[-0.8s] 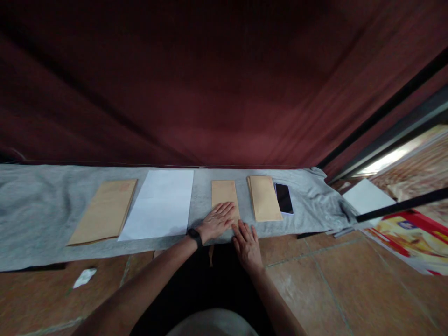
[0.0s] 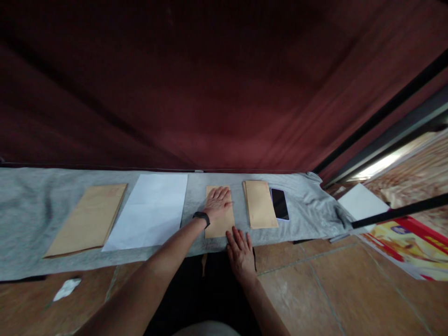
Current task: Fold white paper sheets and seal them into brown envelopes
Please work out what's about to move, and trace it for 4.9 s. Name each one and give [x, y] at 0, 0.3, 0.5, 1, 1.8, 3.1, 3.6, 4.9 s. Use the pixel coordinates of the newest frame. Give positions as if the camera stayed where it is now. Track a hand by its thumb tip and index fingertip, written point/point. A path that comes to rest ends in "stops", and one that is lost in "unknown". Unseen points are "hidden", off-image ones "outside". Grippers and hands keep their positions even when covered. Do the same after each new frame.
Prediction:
left hand: [230, 204]/[232, 191] [228, 213]/[233, 202] [227, 222]/[233, 211] [223, 249]/[229, 232] [216, 258]/[223, 237] [222, 251]/[223, 233] [222, 252]/[225, 233] [223, 254]/[226, 233]
right hand: [230, 247]/[227, 232] [231, 247]/[227, 233] [231, 247]/[227, 234] [231, 248]/[227, 234] [228, 250]/[226, 234] [224, 220]/[224, 207] [223, 201]/[225, 192] [209, 213]/[202, 205]

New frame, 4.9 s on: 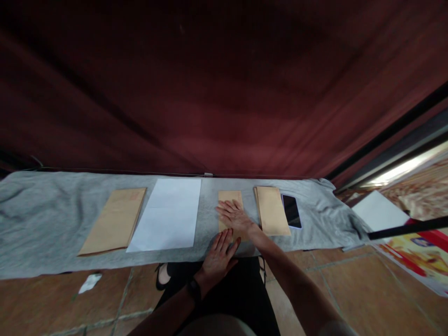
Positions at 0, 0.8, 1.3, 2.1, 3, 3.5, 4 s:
left hand: [237, 260]/[240, 239] [246, 259]/[246, 237] [244, 260]/[243, 240] [241, 237]/[241, 223] [232, 215]/[227, 201] [223, 241]/[221, 225] [224, 248]/[222, 232]
right hand: [223, 218]/[216, 210] [232, 211]/[232, 200] [238, 233]/[236, 220] [244, 253]/[239, 238] [245, 251]/[240, 237] [247, 251]/[245, 236] [247, 235]/[248, 234]

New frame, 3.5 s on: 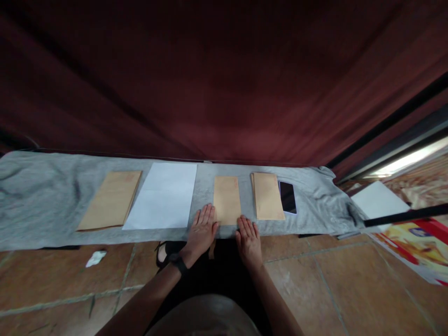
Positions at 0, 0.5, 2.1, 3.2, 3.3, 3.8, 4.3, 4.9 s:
left hand: [216, 223]/[215, 208] [216, 229]/[216, 215] [235, 194]/[235, 185] [241, 233]/[245, 216] [240, 236]/[244, 219] [230, 230]/[240, 221] [232, 235]/[239, 223] [221, 243]/[227, 226]
right hand: [239, 233]/[238, 219] [240, 218]/[241, 217] [245, 221]/[242, 220] [246, 223]/[243, 220] [246, 223]/[243, 219] [246, 222]/[243, 219] [235, 235]/[237, 220] [242, 237]/[244, 222]

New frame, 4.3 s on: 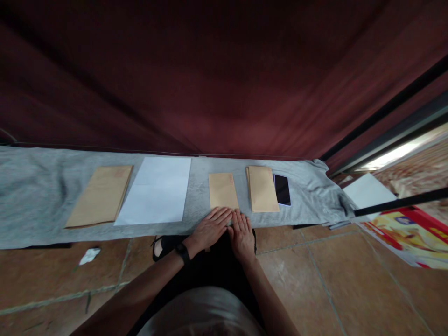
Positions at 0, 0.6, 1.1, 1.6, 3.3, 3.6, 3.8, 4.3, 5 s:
brown envelope: [223, 193] [223, 193] [222, 196] [223, 195] [262, 188] stops
left hand: [227, 228]/[234, 216] [215, 236]/[221, 220] [215, 228]/[222, 222] [217, 229]/[223, 219] [256, 207]/[253, 201] [238, 210]/[238, 199] [198, 216]/[191, 201] [169, 225]/[168, 215] [172, 223]/[180, 216]
right hand: [230, 228]/[232, 213] [236, 230]/[238, 215] [238, 215]/[239, 214] [237, 215]/[236, 216] unknown

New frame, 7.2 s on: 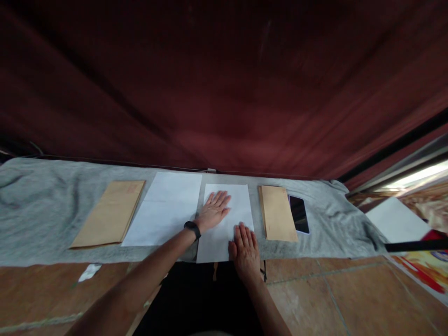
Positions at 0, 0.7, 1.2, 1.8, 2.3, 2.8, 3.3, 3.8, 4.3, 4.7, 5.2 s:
white paper sheet: [226, 220] [226, 220] [228, 225] [227, 230] [226, 229] [227, 214] [227, 210] stops
left hand: [228, 210]/[230, 198] [213, 259]/[228, 247] [195, 264]/[216, 250] [187, 257]/[211, 247] [194, 248]/[205, 246] [204, 222]/[202, 228] [205, 210]/[203, 217] [206, 207]/[203, 210] [207, 208]/[203, 209] [206, 208]/[203, 210] [226, 212]/[226, 201]
right hand: [233, 244]/[235, 227] [245, 260]/[237, 243] [255, 266]/[240, 257] [261, 265]/[246, 250] [254, 254]/[246, 247] [248, 227]/[249, 227] [247, 216]/[251, 213] [246, 212]/[252, 208] [240, 210]/[242, 200] [232, 212]/[234, 202] [231, 214]/[233, 203]

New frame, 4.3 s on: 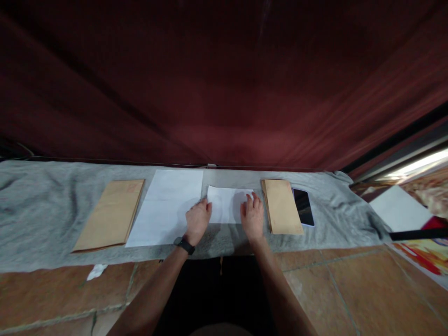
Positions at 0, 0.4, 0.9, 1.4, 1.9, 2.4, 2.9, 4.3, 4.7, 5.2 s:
left hand: [209, 205]/[205, 206] [209, 205]/[205, 207] [229, 208]/[229, 197] [229, 211]/[232, 197] [224, 209]/[219, 196] [221, 211]/[215, 197] [219, 211]/[212, 197] [220, 213]/[216, 198] stops
right hand: [244, 205]/[246, 195] [235, 208]/[237, 197] [235, 210]/[236, 199] [224, 200]/[222, 192] [233, 209]/[236, 196] [241, 211]/[248, 198] [237, 219]/[240, 205] [224, 212]/[226, 200] [231, 212]/[233, 199] [243, 212]/[251, 200]

